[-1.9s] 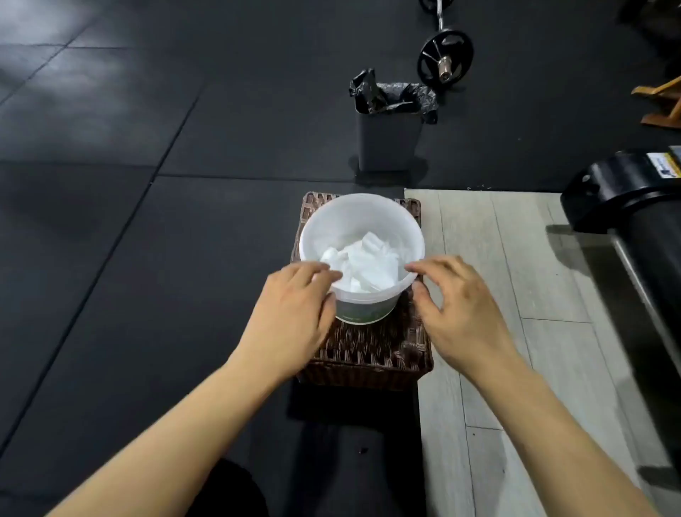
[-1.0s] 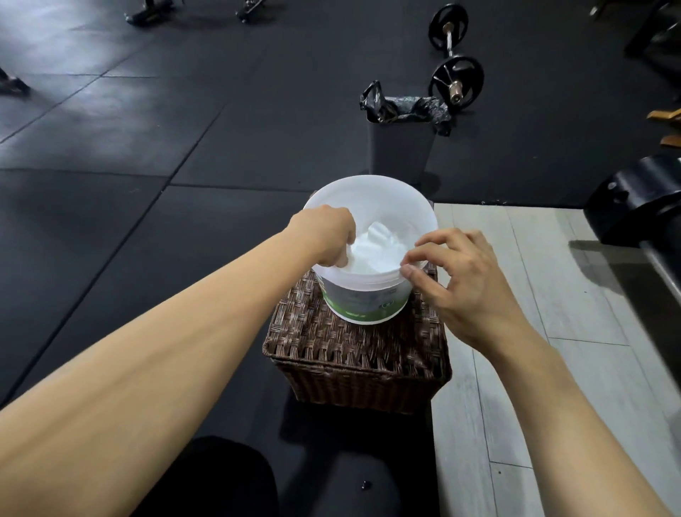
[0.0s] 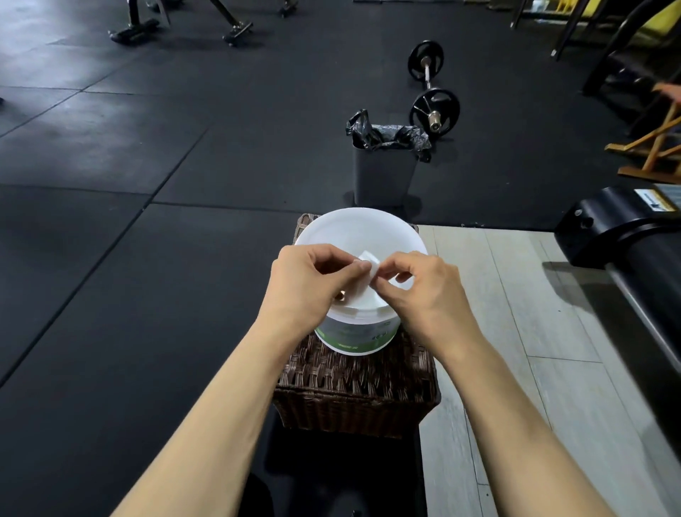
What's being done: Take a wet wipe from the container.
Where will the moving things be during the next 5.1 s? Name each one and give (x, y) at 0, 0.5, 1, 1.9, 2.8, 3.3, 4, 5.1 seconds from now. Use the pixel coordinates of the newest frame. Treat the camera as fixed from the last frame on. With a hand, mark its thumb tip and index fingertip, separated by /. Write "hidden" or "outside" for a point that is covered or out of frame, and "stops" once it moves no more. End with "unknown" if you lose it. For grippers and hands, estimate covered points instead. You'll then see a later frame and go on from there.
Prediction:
white wet wipe: (362, 277) (406, 256) (402, 255) (418, 242) (319, 223) (397, 259) (381, 256) (436, 289)
left hand: (364, 264)/(362, 267) (301, 230)/(305, 248) (276, 209)/(286, 222) (340, 236)/(340, 239) (307, 190)/(312, 198) (343, 216)/(345, 229) (384, 196)/(391, 233) (377, 278)/(413, 287)
right hand: (370, 276)/(372, 276) (459, 237)/(461, 242) (465, 251)/(456, 241) (494, 237)/(488, 236) (381, 257)/(376, 243) (419, 227)/(419, 228) (391, 241)/(381, 221) (479, 259)/(463, 274)

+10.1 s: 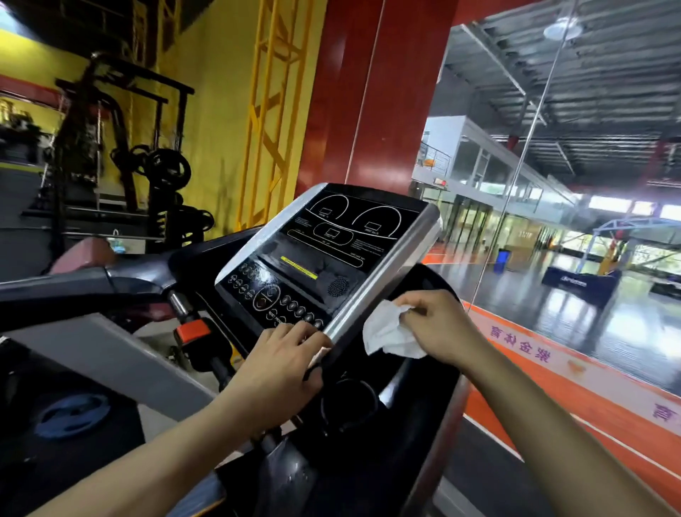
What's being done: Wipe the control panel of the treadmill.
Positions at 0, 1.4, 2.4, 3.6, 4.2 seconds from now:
white wet wipe: (389, 330) (374, 205) (369, 218) (332, 286) (316, 258)
left hand: (320, 367)/(330, 346) (354, 336)/(351, 297) (353, 337)/(351, 296) (326, 362)/(328, 323) (315, 370)/(317, 328)
right hand: (405, 314)/(386, 310) (376, 213)/(371, 213) (393, 221)/(370, 220) (352, 297)/(328, 288) (338, 259)/(321, 254)

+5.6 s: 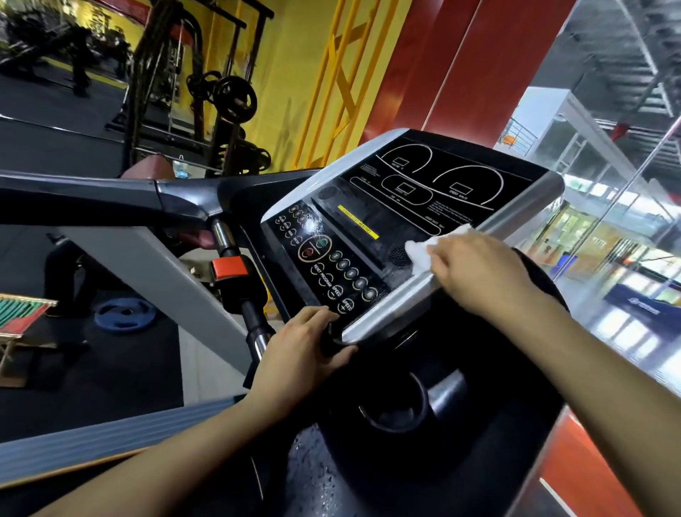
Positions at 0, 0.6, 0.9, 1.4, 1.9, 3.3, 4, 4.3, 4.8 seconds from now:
white wet wipe: (428, 252) (311, 305) (302, 288) (303, 247) (314, 299) (382, 287) (358, 329) (425, 272) (483, 220)
left hand: (357, 350)/(341, 316) (302, 349)/(291, 306) (301, 348)/(286, 304) (300, 347)/(290, 308) (303, 347)/(295, 312) (322, 336)/(321, 299) (336, 348)/(347, 328) (356, 340)/(362, 322) (432, 309)/(434, 276)
right hand: (436, 255)/(436, 261) (307, 330)/(296, 299) (305, 308)/(303, 277) (291, 263)/(300, 245) (323, 304)/(321, 303) (410, 281)/(377, 262) (359, 340)/(360, 336) (420, 288)/(426, 286) (510, 220)/(501, 223)

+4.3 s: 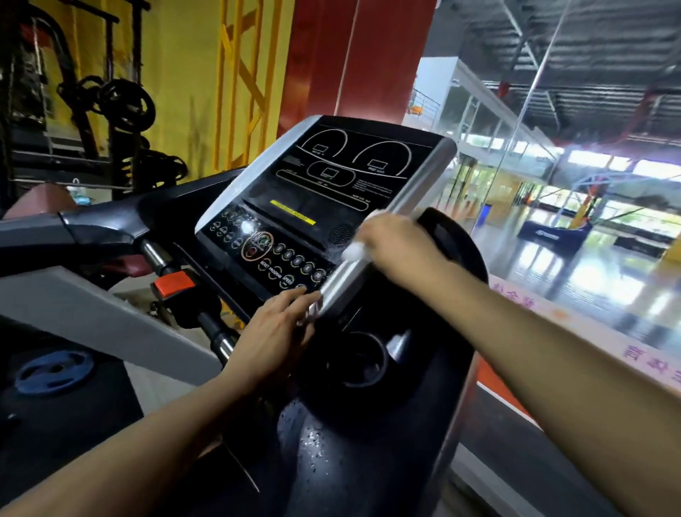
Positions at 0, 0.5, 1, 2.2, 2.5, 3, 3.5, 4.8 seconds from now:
white wet wipe: (359, 245) (397, 190) (443, 147) (404, 225) (408, 222) (364, 283) (364, 291) (417, 283)
left hand: (313, 320)/(315, 303) (370, 275)/(367, 247) (418, 206)/(420, 176) (360, 272)/(354, 262) (357, 283)/(348, 276) (310, 307)/(333, 289) (308, 310)/(339, 302) (340, 309)/(346, 270)
right hand: (357, 260)/(363, 257) (417, 186)/(411, 191) (456, 162)/(440, 144) (417, 213)/(406, 208) (421, 218)/(412, 212) (371, 271)/(360, 266) (368, 283)/(360, 277) (422, 285)/(423, 269)

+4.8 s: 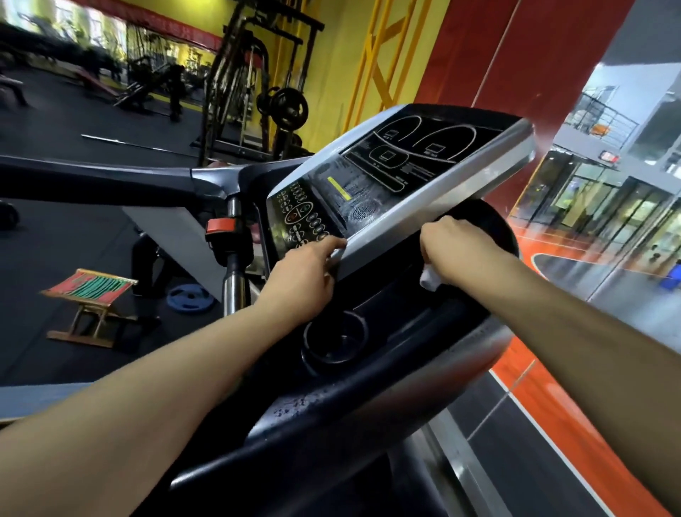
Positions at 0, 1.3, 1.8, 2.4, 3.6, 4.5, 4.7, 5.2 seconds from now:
white wet wipe: (431, 277) (451, 230) (456, 227) (406, 333) (254, 323) (326, 330) hidden hidden
left hand: (324, 272)/(346, 238) (281, 302)/(310, 254) (281, 301)/(308, 251) (279, 301)/(311, 255) (251, 295)/(272, 293) (250, 296)/(256, 306) stops
right hand: (439, 282)/(441, 261) (437, 259)/(449, 224) (449, 242)/(461, 213) (390, 344)/(407, 337) (261, 320)/(245, 319) (341, 322)/(338, 326) (329, 348)/(335, 349) (328, 346)/(318, 355)

